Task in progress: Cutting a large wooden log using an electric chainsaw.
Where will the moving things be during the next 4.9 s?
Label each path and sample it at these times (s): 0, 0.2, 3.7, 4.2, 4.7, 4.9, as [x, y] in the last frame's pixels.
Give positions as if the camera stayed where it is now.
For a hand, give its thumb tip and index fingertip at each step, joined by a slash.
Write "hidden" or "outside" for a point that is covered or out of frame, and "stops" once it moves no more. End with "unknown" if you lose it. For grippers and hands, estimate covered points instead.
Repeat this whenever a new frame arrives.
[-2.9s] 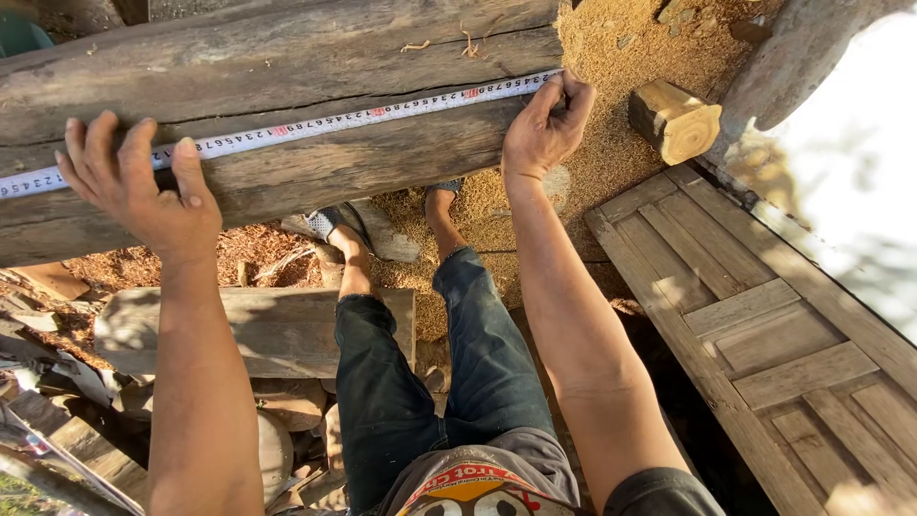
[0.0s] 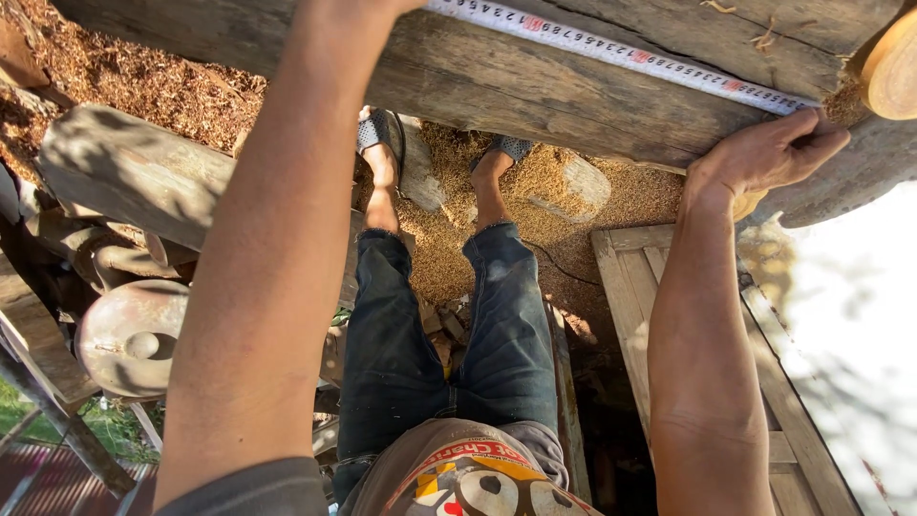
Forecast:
white measuring tape: [609, 52] [650, 44] hidden [192, 288] stops
right hand: [818, 120]/[847, 117] [838, 114]/[844, 104] unknown

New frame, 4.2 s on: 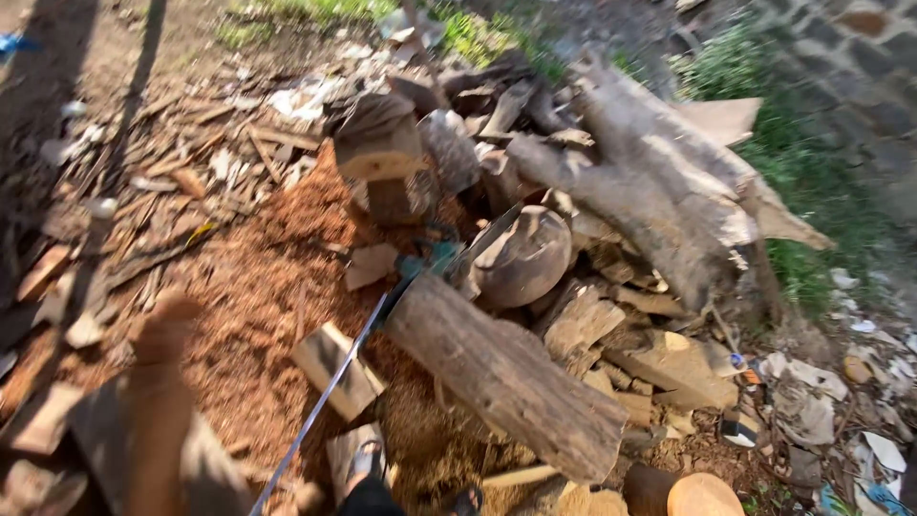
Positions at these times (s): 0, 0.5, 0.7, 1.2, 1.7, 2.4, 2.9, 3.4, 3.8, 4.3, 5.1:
teal electric chainsaw: [433, 265] [433, 265] [433, 265] [433, 265] [529, 248] [440, 261] [439, 322] [437, 430] [511, 474] [498, 467] [518, 432]
left hand: [293, 429]/[283, 446] outside [328, 417]/[313, 410] [454, 246]/[439, 243] [507, 231]/[486, 222] [413, 266]/[412, 239] unknown

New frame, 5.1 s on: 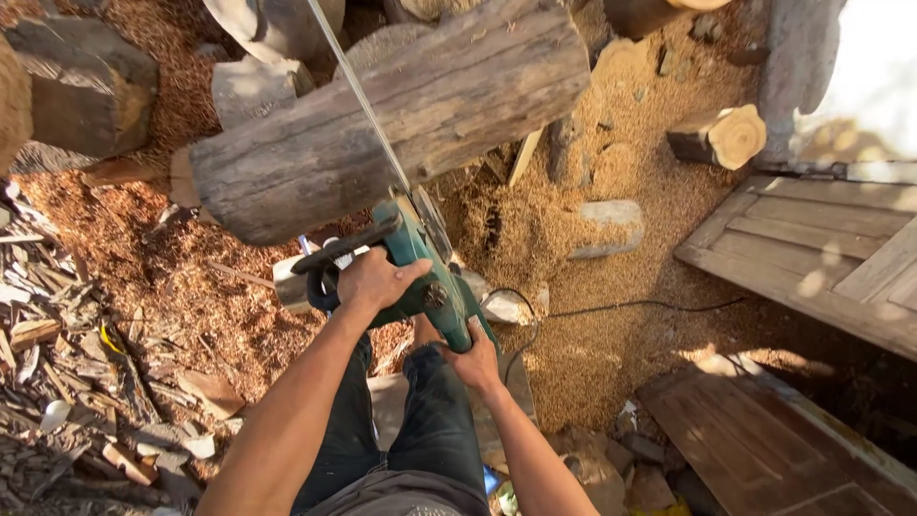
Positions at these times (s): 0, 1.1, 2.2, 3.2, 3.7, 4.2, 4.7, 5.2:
left hand: [429, 266]/[391, 279] [412, 271]/[380, 257] [390, 257]/[376, 256] [392, 257]/[378, 250] [402, 274]/[390, 274] [404, 283]/[389, 267] [408, 285]/[389, 264] [400, 277]/[384, 272]

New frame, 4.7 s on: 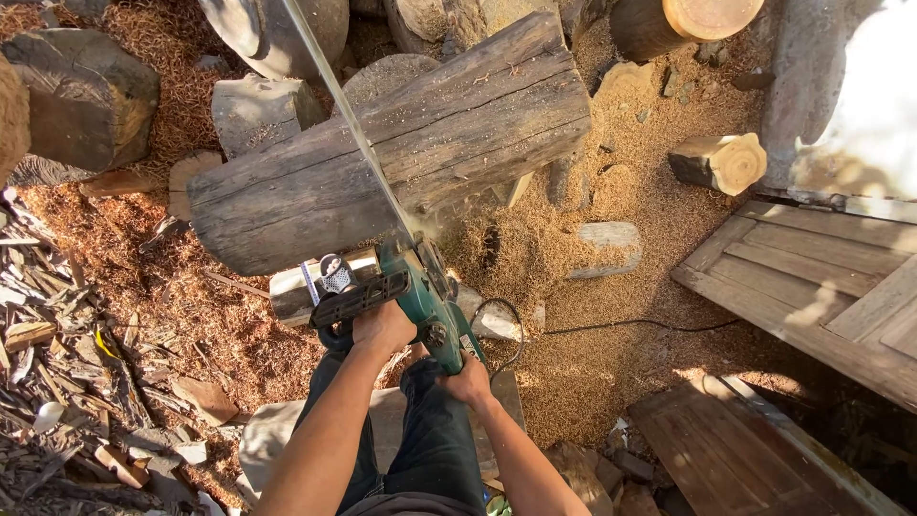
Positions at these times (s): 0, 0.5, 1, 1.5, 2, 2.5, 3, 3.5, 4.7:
teal electric chainsaw: [423, 298] [420, 297] [411, 293] [410, 289] [408, 287] [409, 287] [411, 287] [413, 288] [422, 294]
left hand: [408, 325]/[389, 300] [399, 318]/[384, 310] [385, 309]/[376, 306] [382, 300]/[370, 284] [379, 295]/[371, 288] [381, 293]/[371, 284] [382, 293]/[372, 283] [389, 288]/[380, 279] [395, 302]/[384, 293]
right hand: [438, 380]/[451, 354] [432, 382]/[449, 365] [436, 387]/[453, 368] [431, 396]/[446, 378] [427, 398]/[444, 380] [427, 401]/[443, 378] [430, 402]/[448, 384] [435, 402]/[456, 385] [444, 394]/[457, 379]

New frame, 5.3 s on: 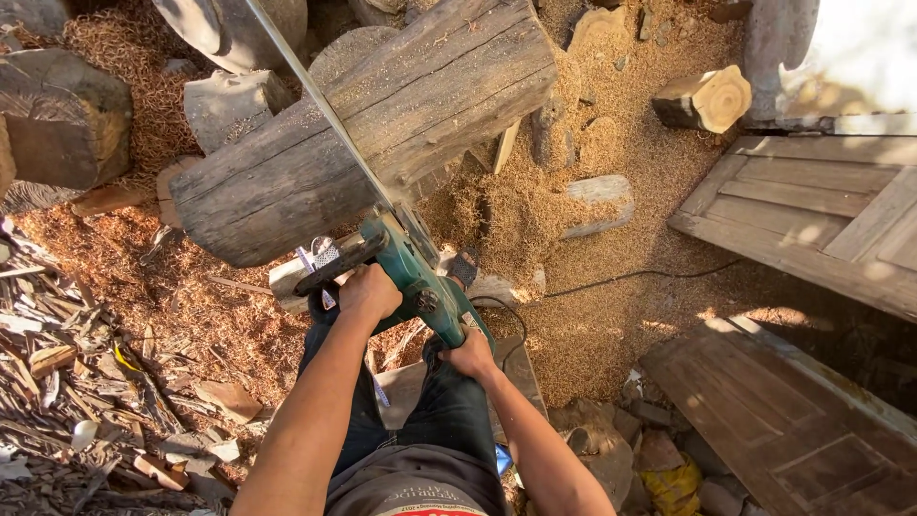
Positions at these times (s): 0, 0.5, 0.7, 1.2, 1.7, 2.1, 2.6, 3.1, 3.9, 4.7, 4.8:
left hand: [388, 295]/[377, 289] [391, 294]/[377, 280] [392, 295]/[373, 275] [405, 282]/[385, 291] [407, 259]/[389, 281] [405, 257]/[386, 280] [405, 253]/[384, 274] [403, 249]/[371, 261] [411, 257]/[384, 279] stops

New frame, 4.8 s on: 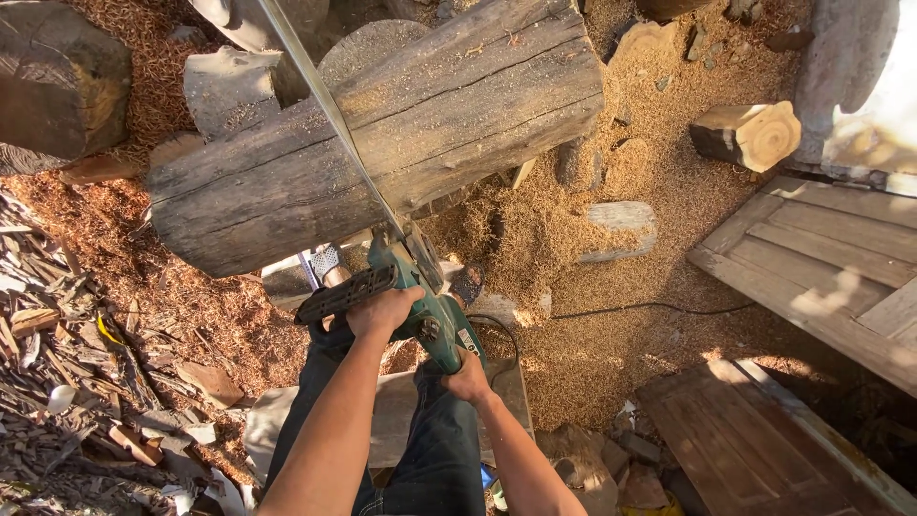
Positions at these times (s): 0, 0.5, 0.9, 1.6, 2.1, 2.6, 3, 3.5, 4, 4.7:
right hand: [443, 379]/[441, 358] [444, 374]/[441, 350] [445, 374]/[441, 352] [444, 380]/[444, 355] [445, 385]/[450, 365] [444, 387]/[449, 370] [442, 391]/[449, 373] [421, 394]/[447, 372] [438, 376]/[451, 360] [440, 368]/[446, 356]

